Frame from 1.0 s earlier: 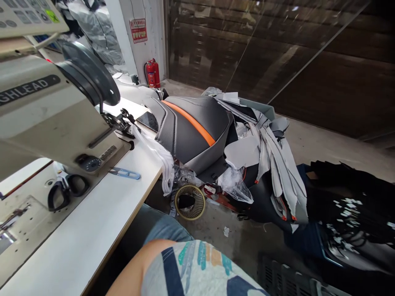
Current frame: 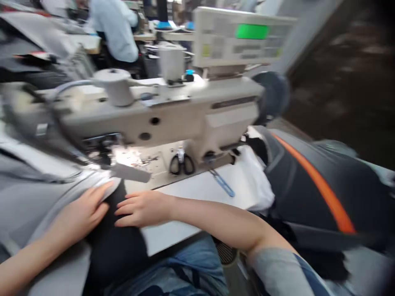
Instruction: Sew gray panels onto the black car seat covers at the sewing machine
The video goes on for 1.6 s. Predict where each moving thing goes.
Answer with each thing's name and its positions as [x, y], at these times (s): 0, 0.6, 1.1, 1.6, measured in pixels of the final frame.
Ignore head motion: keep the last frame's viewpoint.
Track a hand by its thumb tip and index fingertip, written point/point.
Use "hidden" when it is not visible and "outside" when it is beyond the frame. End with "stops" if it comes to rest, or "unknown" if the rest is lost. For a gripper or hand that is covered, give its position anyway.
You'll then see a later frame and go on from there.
black and gray seat cover with yellow strip: [43, 206] outside outside outside
left hand: [103, 197]/[114, 183] [102, 206]/[115, 186] [98, 203]/[119, 185] [97, 212]/[118, 189]
right hand: [128, 222]/[117, 226] [122, 231]/[108, 226] [112, 239]/[106, 234] [125, 253]/[103, 249]

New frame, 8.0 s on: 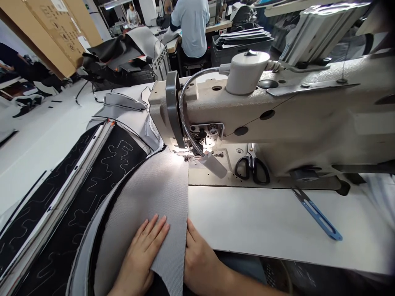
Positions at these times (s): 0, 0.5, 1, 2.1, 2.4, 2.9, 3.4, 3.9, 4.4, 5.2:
black and gray seat cover with yellow strip: [105, 197] [105, 183] [107, 171] [103, 145] [102, 148] [98, 156] [105, 155] [64, 161] [103, 116] hidden
left hand: [144, 257]/[166, 227] [151, 234]/[173, 206] [163, 202]/[182, 192] [177, 161]/[182, 165] [177, 154]/[180, 157] [174, 156]/[179, 157] [170, 149]/[169, 140] [128, 170]/[131, 159] [132, 202]/[128, 206] unknown
right hand: [172, 252]/[160, 243] [177, 248]/[164, 238] [179, 247]/[171, 234] [179, 209]/[174, 195] [182, 206]/[173, 195] [183, 208]/[171, 196] [181, 208]/[172, 198] [185, 205]/[177, 199] outside unknown

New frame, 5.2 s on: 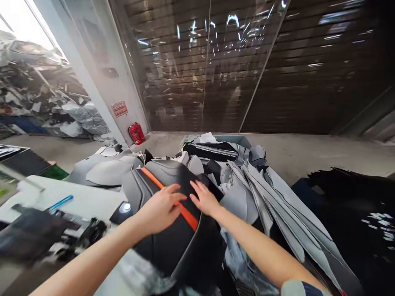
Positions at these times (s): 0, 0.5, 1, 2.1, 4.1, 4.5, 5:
black and gray seat cover with white center strip: [217, 153] [217, 153] [220, 151] [234, 143] [201, 126] stops
stack of gray fabric panels: hidden hidden hidden hidden hidden [213, 136] [221, 137]
left hand: [177, 205]/[186, 200] [197, 162]/[191, 158] [197, 167]/[193, 162] [195, 166]/[192, 161] [197, 165]/[193, 161] [195, 158]/[195, 157] [186, 179]/[192, 174]
right hand: [193, 194]/[192, 182] [201, 169]/[198, 174] [187, 151]/[185, 151] [238, 139]/[238, 139] [199, 155]/[200, 156] [216, 136]/[218, 135] unknown

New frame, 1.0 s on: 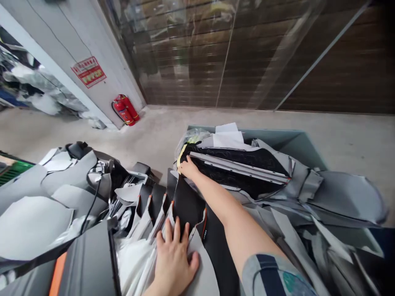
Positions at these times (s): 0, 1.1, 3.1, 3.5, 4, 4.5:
black and gray seat cover with white center strip: [247, 171] [291, 170] [220, 168] stops
stack of gray fabric panels: hidden hidden hidden [264, 221] [331, 295] hidden
left hand: [194, 250]/[187, 223] [190, 248]/[186, 222] [194, 248]/[188, 221] [188, 259]/[190, 235] unknown
right hand: [181, 171]/[178, 169] [325, 186]/[325, 183] [205, 181]/[207, 179] [291, 256]/[289, 222] unknown

